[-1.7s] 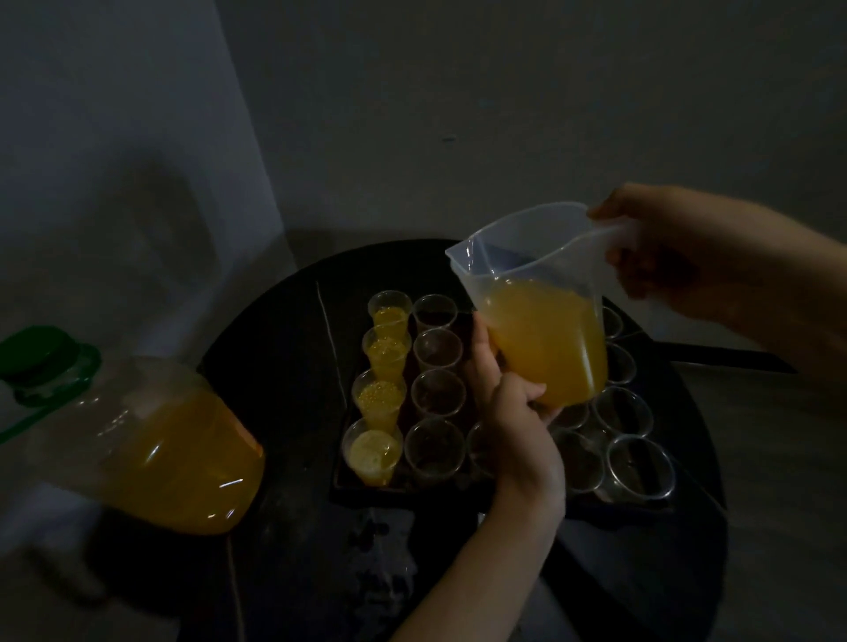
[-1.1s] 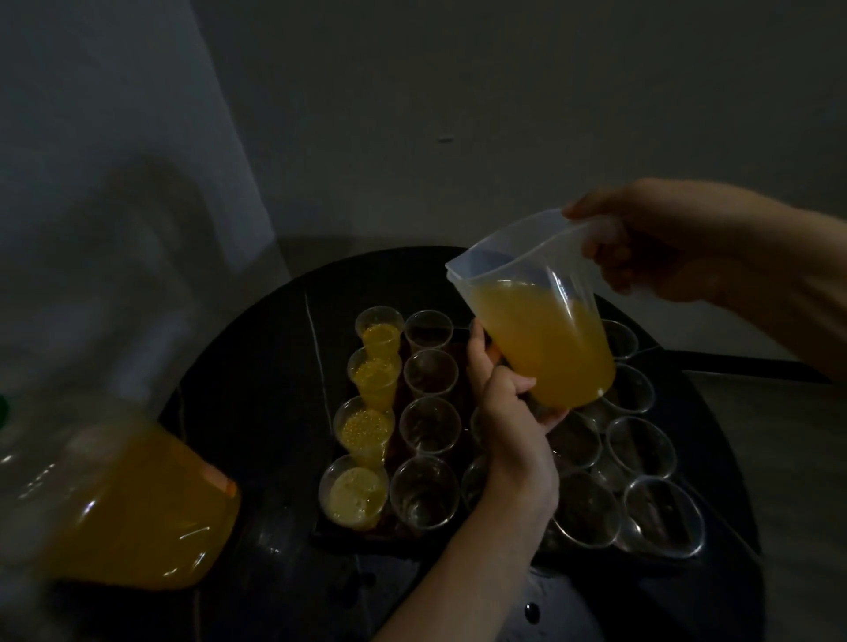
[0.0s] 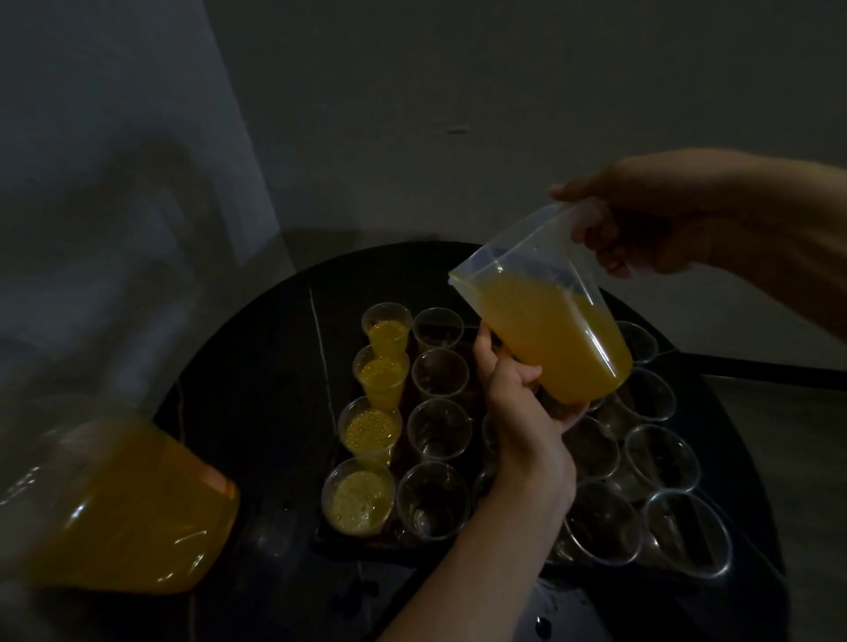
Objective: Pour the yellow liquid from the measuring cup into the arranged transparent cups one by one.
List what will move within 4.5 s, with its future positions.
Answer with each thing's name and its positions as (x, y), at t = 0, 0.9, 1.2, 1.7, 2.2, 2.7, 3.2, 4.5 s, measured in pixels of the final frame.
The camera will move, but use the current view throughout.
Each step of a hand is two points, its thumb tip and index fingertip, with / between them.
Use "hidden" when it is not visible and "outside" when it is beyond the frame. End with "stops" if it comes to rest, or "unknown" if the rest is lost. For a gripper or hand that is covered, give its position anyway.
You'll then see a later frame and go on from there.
clear plastic measuring cup: (544, 306) (538, 305) (538, 308) (540, 314) (549, 318) (560, 315) (561, 316) (569, 314)
left hand: (536, 360)/(496, 305) (536, 362)/(495, 306) (537, 370)/(491, 311) (538, 375)/(492, 317) (547, 378)/(503, 317) (555, 376)/(510, 314) (556, 378)/(513, 318) (565, 375)/(520, 313)
right hand: (544, 199)/(563, 236) (531, 194)/(557, 235) (531, 194)/(547, 236) (527, 198)/(556, 239) (540, 199)/(567, 242) (547, 191)/(578, 236) (549, 198)/(580, 244) (546, 192)/(581, 237)

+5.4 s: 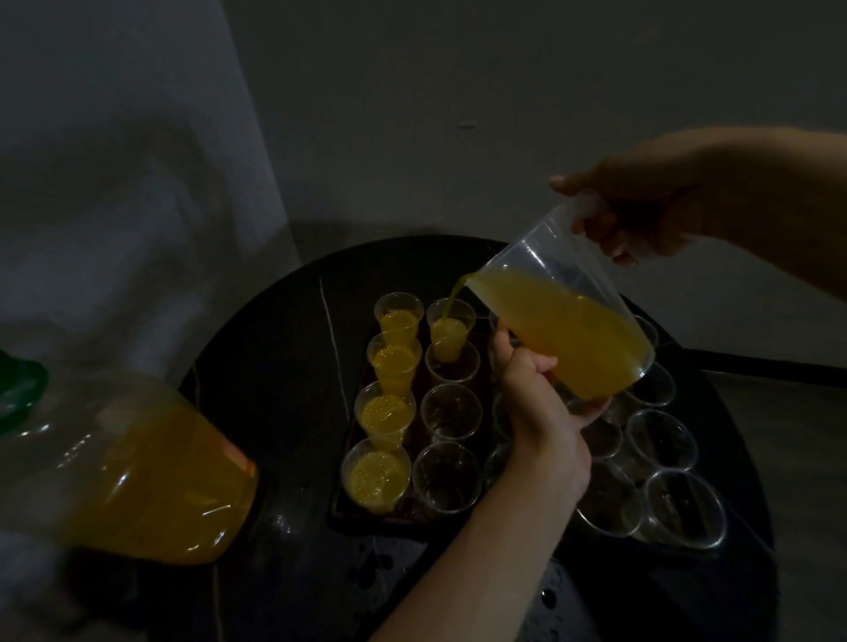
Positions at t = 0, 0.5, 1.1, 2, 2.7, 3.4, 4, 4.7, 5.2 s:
clear plastic measuring cup: (564, 302) (562, 301) (566, 316) (580, 357) (578, 368) (572, 371) (575, 375) (580, 371) (582, 369)
left hand: (559, 355)/(517, 300) (556, 353)/(515, 299) (555, 370)/(510, 306) (565, 413)/(526, 341) (569, 419)/(526, 357) (568, 422)/(530, 361) (571, 428)/(535, 367) (576, 420)/(534, 359) (578, 420)/(535, 361)
right hand: (547, 185)/(576, 228) (556, 187)/(584, 229) (594, 210)/(610, 243) (604, 243)/(623, 270) (573, 252)/(588, 281) (559, 259)/(574, 287) (559, 262)/(578, 293) (563, 258)/(582, 287) (562, 256)/(591, 283)

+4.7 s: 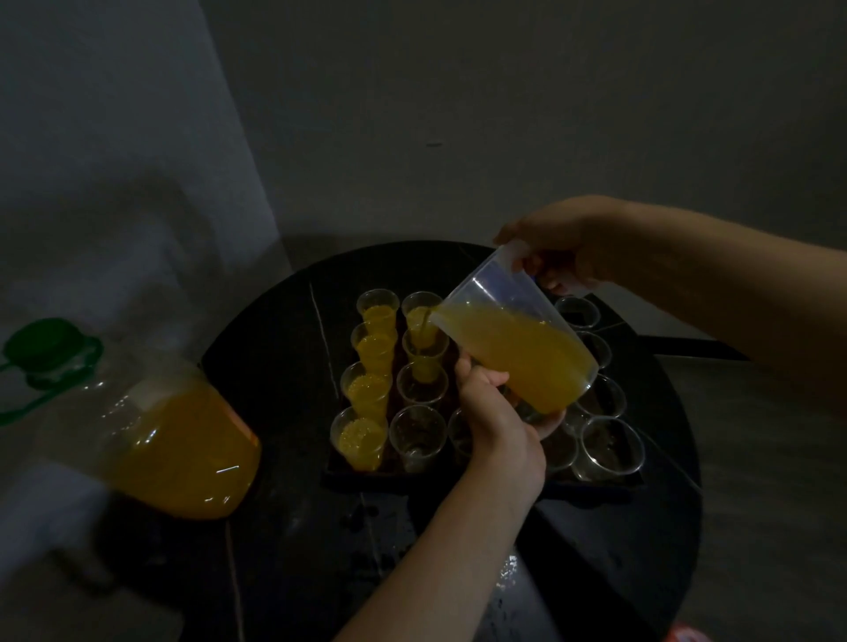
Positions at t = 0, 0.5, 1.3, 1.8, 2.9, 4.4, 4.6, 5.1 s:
clear plastic measuring cup: (515, 331) (516, 329) (523, 326) (523, 322) (526, 326) (529, 322) (528, 322) (537, 331)
left hand: (511, 368)/(482, 326) (513, 367)/(484, 328) (511, 364)/(492, 328) (511, 358)/(494, 325) (518, 360)/(497, 324) (520, 360)/(500, 325) (519, 360)/(496, 323) (526, 374)/(497, 330)
right hand: (497, 244)/(511, 266) (497, 243)/(515, 261) (500, 240)/(515, 259) (498, 235)/(517, 254) (500, 235)/(516, 256) (503, 232)/(521, 253) (509, 230)/(526, 250) (534, 231)/(544, 257)

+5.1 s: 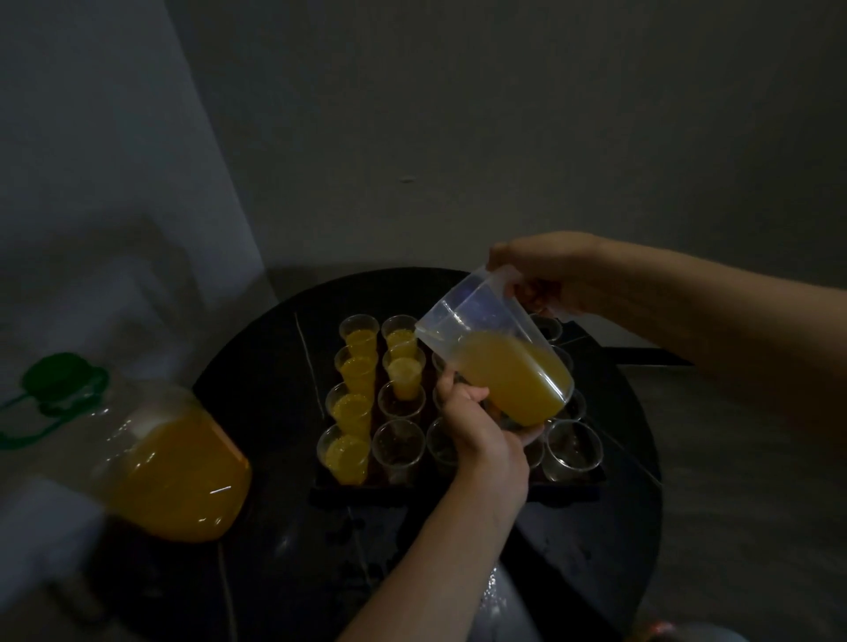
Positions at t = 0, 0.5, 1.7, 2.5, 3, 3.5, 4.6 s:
clear plastic measuring cup: (496, 347) (496, 369) (492, 386) (487, 387) (494, 384) stops
left hand: (487, 385)/(463, 348) (486, 411)/(459, 368) (488, 428)/(466, 388) (482, 428)/(460, 393) (485, 420)/(467, 388) (490, 419)/(469, 385) (490, 413)/(483, 387)
right hand: (488, 261)/(498, 283) (489, 279)/(499, 301) (465, 301)/(480, 318) (458, 309)/(468, 320) (460, 304)/(472, 316) (464, 301)/(475, 315) (468, 308)/(479, 316)

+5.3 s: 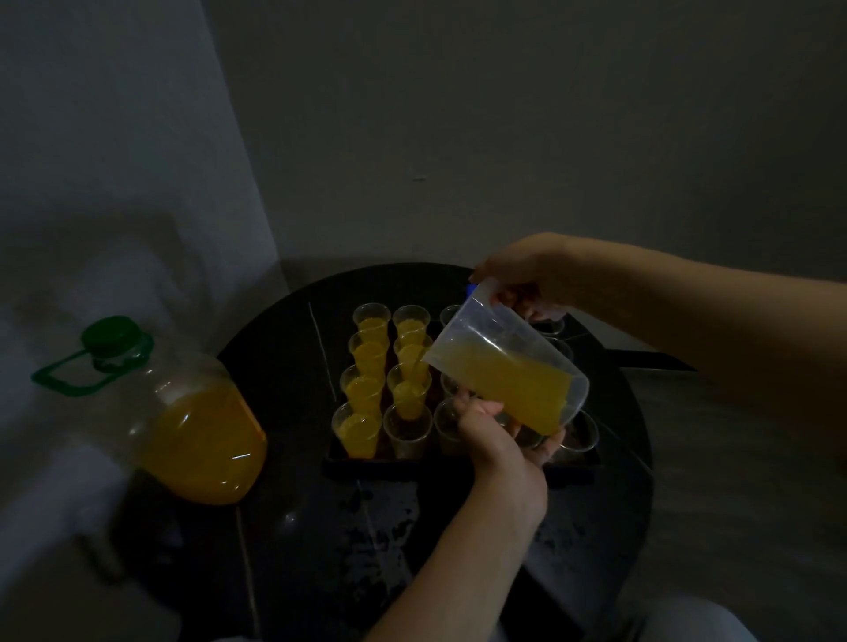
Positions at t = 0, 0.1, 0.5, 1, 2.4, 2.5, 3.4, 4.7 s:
clear plastic measuring cup: (506, 361) (505, 362) (507, 362) (506, 361) (497, 413) (496, 416) (502, 430) (501, 432)
left hand: (501, 396)/(479, 364) (501, 395)/(480, 364) (502, 395)/(482, 364) (501, 392)/(481, 360) (487, 453)/(468, 409) (488, 457)/(469, 415) (492, 467)/(485, 437) (497, 467)/(486, 436)
right hand: (478, 291)/(488, 299) (477, 287)/(489, 297) (477, 285)/(488, 298) (479, 280)/(488, 295) (486, 324)/(499, 343) (485, 330)/(495, 346) (472, 340)/(482, 362) (465, 341)/(477, 365)

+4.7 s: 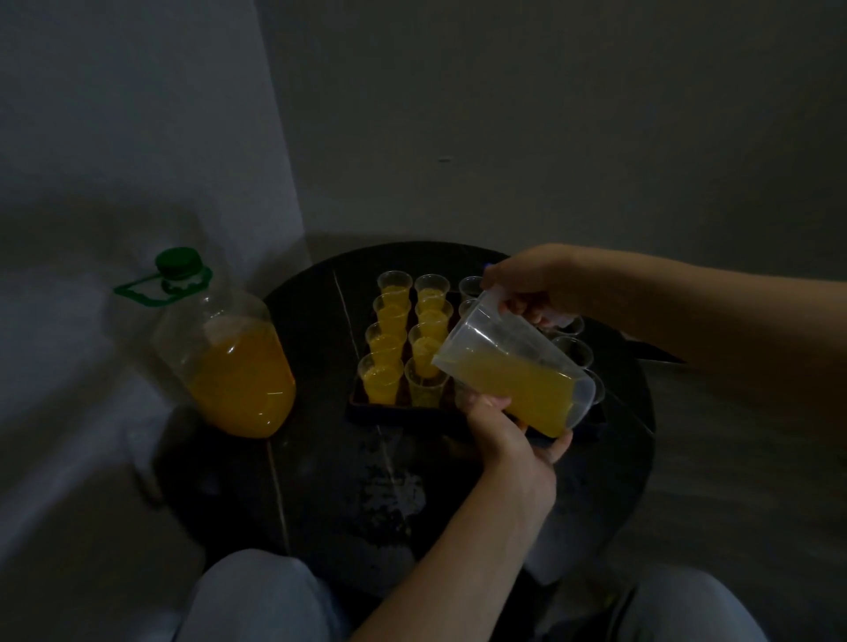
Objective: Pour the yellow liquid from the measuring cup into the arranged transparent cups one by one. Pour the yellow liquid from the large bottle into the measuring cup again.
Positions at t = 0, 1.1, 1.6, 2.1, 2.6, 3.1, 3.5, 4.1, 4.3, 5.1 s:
clear plastic measuring cup: (513, 364) (527, 359) (525, 356) (524, 357) (527, 356) (524, 356) (525, 358) (514, 356) (495, 340) (319, 230)
left hand: (509, 392)/(499, 372) (522, 388)/(512, 373) (518, 384)/(513, 370) (519, 386)/(511, 368) (521, 386)/(511, 367) (517, 386)/(509, 368) (520, 388)/(514, 373) (502, 381)/(498, 366) (483, 374)/(472, 341) (283, 267)/(282, 237)
right hand: (485, 284)/(495, 304) (494, 287)/(503, 301) (492, 284)/(499, 299) (487, 288)/(497, 301) (493, 290)/(500, 298) (487, 288)/(497, 298) (491, 300)/(496, 300) (501, 271)/(506, 292) (494, 257)/(495, 273) (364, 179)/(347, 207)

